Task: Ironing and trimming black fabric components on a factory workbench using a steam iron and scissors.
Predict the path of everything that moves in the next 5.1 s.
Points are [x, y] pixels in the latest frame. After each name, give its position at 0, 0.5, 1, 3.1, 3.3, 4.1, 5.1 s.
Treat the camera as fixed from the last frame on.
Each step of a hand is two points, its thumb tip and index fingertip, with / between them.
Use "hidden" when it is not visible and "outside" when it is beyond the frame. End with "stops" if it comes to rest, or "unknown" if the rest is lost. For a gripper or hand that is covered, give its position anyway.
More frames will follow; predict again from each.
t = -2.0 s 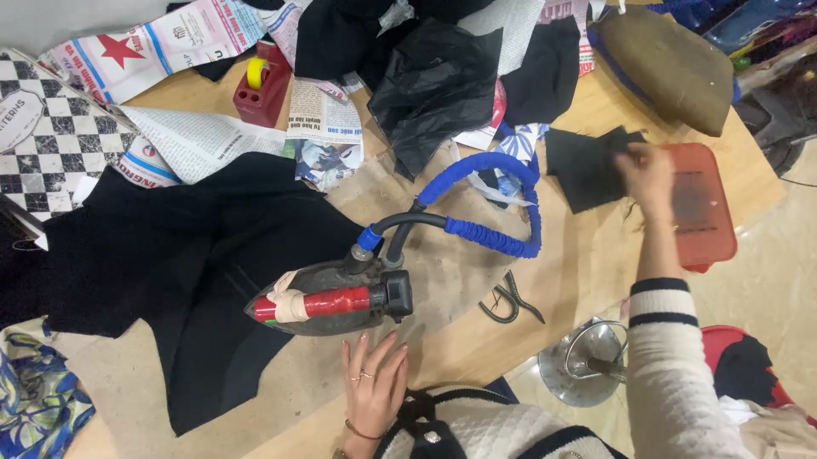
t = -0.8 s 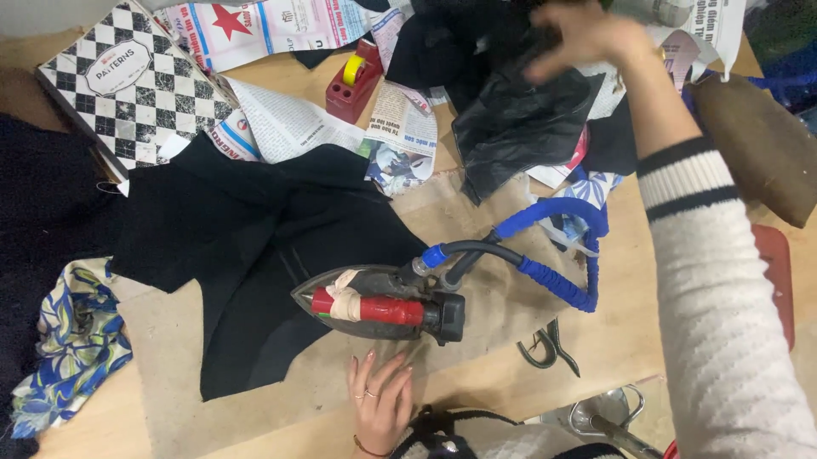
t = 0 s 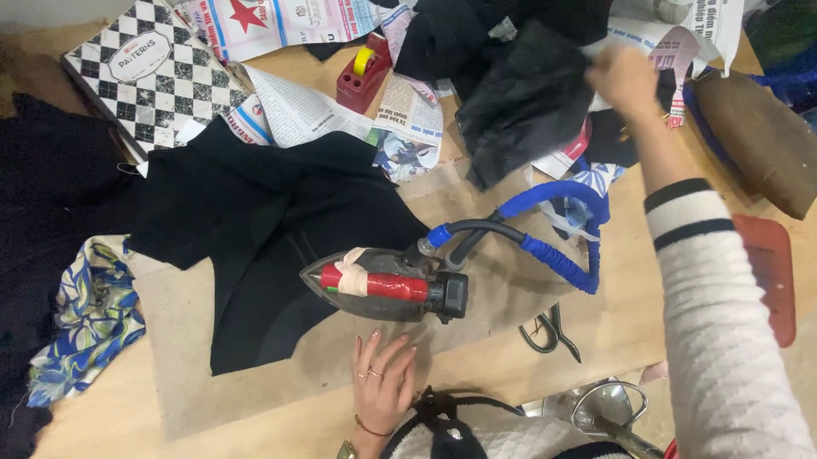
small dark grey interfacing scrap: hidden hidden hidden hidden [531, 238] [419, 348] [331, 343]
large dark grey interfacing sheet: [523, 105] hidden hidden [201, 80] stops
left hand: [409, 359]/[414, 351] [409, 362]/[412, 355] [401, 363]/[409, 354] [408, 370]/[407, 354] [435, 389]/[411, 338] [387, 403]/[389, 380] [310, 344]/[318, 350]

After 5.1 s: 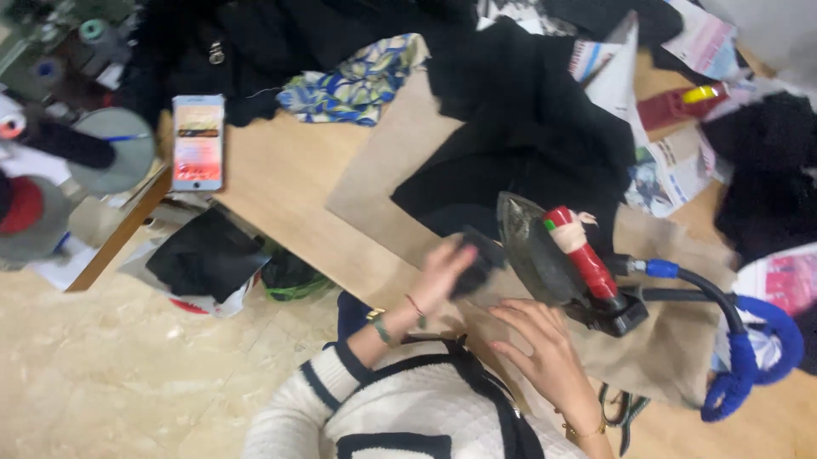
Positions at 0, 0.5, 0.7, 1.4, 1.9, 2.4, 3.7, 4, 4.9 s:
steam iron with red handle and blue hose: [569, 261] [564, 256] [562, 257] [568, 284] [583, 357] [563, 250] [562, 261] stops
large tailor's scissors: [622, 405] [622, 405] [622, 405] [622, 405] [622, 405] [622, 405] [637, 408] [702, 434] [763, 426]
small dark grey interfacing scrap: [475, 263] [346, 144] [343, 152] stops
left hand: [470, 249]/[466, 258] [356, 142]/[323, 120] [397, 166]/[353, 153] [490, 269]/[496, 236] [492, 269]/[496, 239] [491, 269]/[494, 240] [489, 271]/[496, 241] [520, 361]/[530, 357] [642, 356]/[650, 313]
right hand: [493, 345]/[492, 313] [563, 255]/[600, 211] [546, 248]/[573, 198] [560, 281]/[572, 241] [578, 348]/[582, 303] [566, 247]/[569, 204] [640, 401]/[677, 412] [695, 424]/[731, 441] [708, 347]/[724, 340]

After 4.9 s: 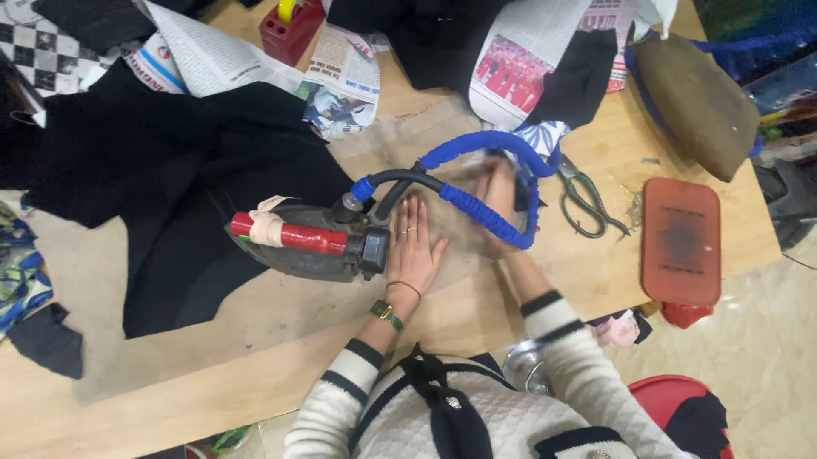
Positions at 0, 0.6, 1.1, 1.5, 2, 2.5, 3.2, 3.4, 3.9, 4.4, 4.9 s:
steam iron with red handle and blue hose: [306, 240] [306, 240] [306, 240] [306, 240] [306, 240] [306, 240] [320, 257] [359, 297] [325, 262] [306, 242] [294, 245]
left hand: [449, 239]/[423, 203] [456, 220]/[439, 185] [476, 293]/[469, 256] [394, 339]/[399, 309] [319, 367]/[327, 341] [251, 362]/[251, 338] [259, 298]/[242, 271] [257, 299]/[239, 271] stops
right hand: [485, 184]/[488, 168] [487, 178]/[509, 163] [475, 175]/[481, 156] [443, 270]/[440, 252] [348, 288]/[349, 247] [332, 270]/[328, 234] [275, 270]/[271, 235] [316, 307]/[313, 273] [288, 272]/[275, 237] [267, 253]/[244, 218] [225, 265]/[224, 221]

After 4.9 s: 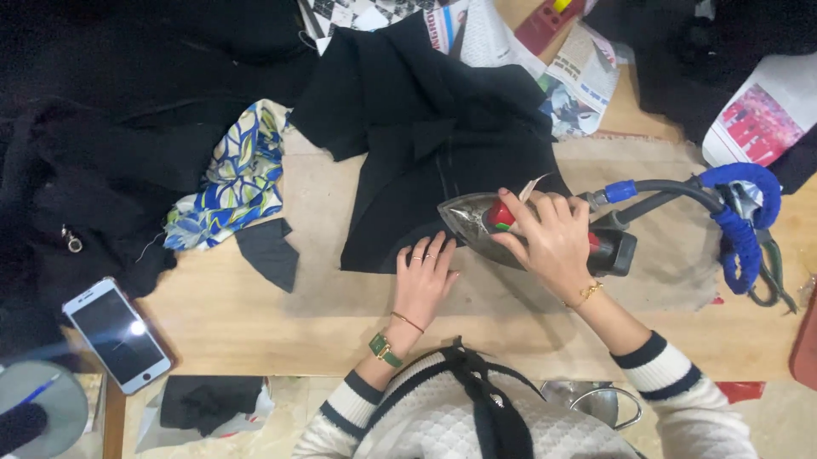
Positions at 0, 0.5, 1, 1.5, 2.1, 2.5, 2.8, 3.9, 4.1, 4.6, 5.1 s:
large tailor's scissors: [767, 261] [767, 261] [767, 261] [767, 261] [767, 261] [767, 261] [767, 261] [752, 241] [735, 239] [760, 277] [757, 288]
small dark grey interfacing scrap: [268, 251] [268, 251] [264, 239] [431, 285] [475, 279] [454, 274] [450, 269] [251, 226] stops
blue and white patterned fabric scrap: [743, 199] [743, 199] [743, 199] [743, 199] [743, 199] [743, 199] [743, 199] [743, 199] [743, 199] [743, 199] outside
left hand: [456, 273]/[453, 242] [351, 242]/[342, 232] [281, 263]/[277, 258] [423, 285]/[421, 281] [458, 259]/[470, 256] [414, 266]/[407, 256] [393, 264]/[384, 255] [528, 342]/[524, 308] [710, 317]/[689, 285] outside/[801, 199] outside
right hand: [491, 236]/[502, 195] [496, 229]/[509, 202] [498, 236]/[502, 214] [515, 247]/[518, 231] [518, 285]/[520, 246] [498, 279]/[517, 244] [500, 279]/[519, 245] [754, 259]/[789, 249] [747, 241]/[774, 227] [793, 289]/outside [747, 232]/[754, 220]

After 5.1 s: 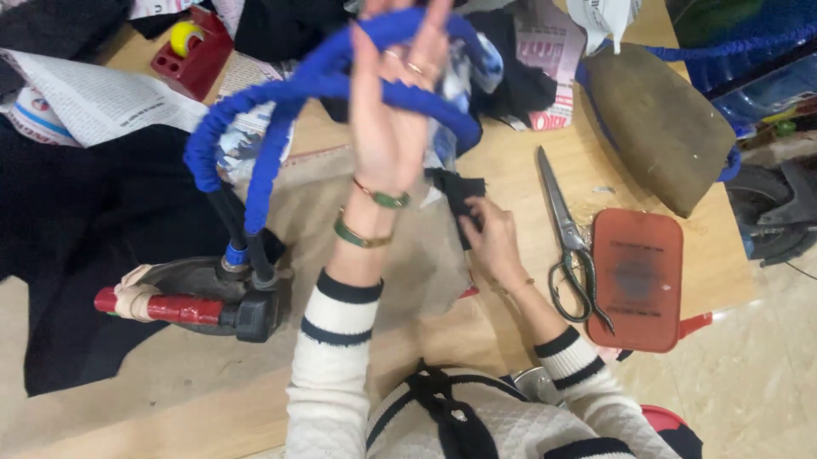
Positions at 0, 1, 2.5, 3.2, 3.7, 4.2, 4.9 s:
blue and white patterned fabric scrap: [462, 77] [537, 99] [619, 112] hidden hidden hidden hidden
long black fabric strip: [354, 64] [354, 64] hidden hidden hidden [366, 380] [283, 419]
medium black fabric offcut: [511, 77] [578, 51] [587, 80] hidden hidden hidden hidden
left hand: [358, 38]/outside [466, 221]/[487, 219] [450, 323]/[433, 285] [451, 374]/[439, 329] outside/[399, 416] outside outside
right hand: [465, 218]/[470, 202] [646, 70]/[635, 74] unknown

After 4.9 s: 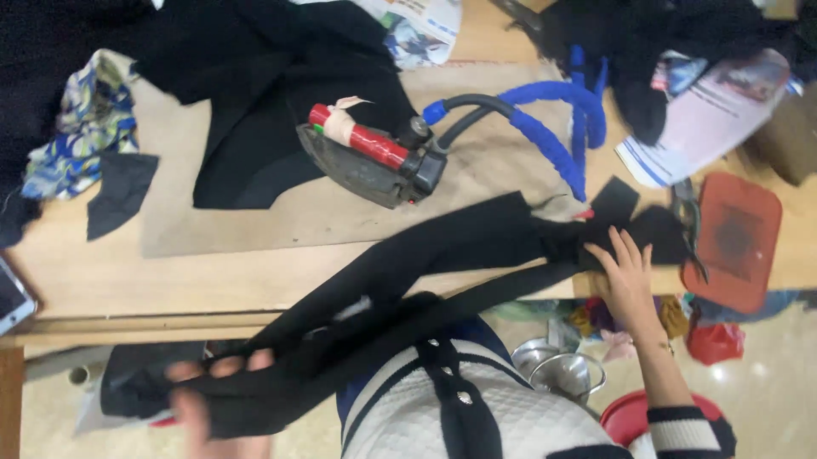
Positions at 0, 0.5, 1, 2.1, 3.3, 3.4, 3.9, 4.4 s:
long black fabric strip: [408, 274] [262, 332] [258, 272] [307, 247] [315, 236] [335, 232] [383, 231] [380, 259]
left hand: [183, 402]/[183, 375] [28, 402]/[45, 343] [215, 262]/[211, 289] [323, 247]/[323, 234] [44, 329]/[67, 333] [87, 316]/[87, 309] [212, 255]/[190, 253] unknown
right hand: [602, 279]/[590, 249] [463, 276]/[458, 261] [295, 271]/[273, 255] [381, 261]/[384, 227] [612, 200]/[614, 191] [624, 202]/[623, 190] [576, 267]/[581, 229] [504, 246]/[516, 212]

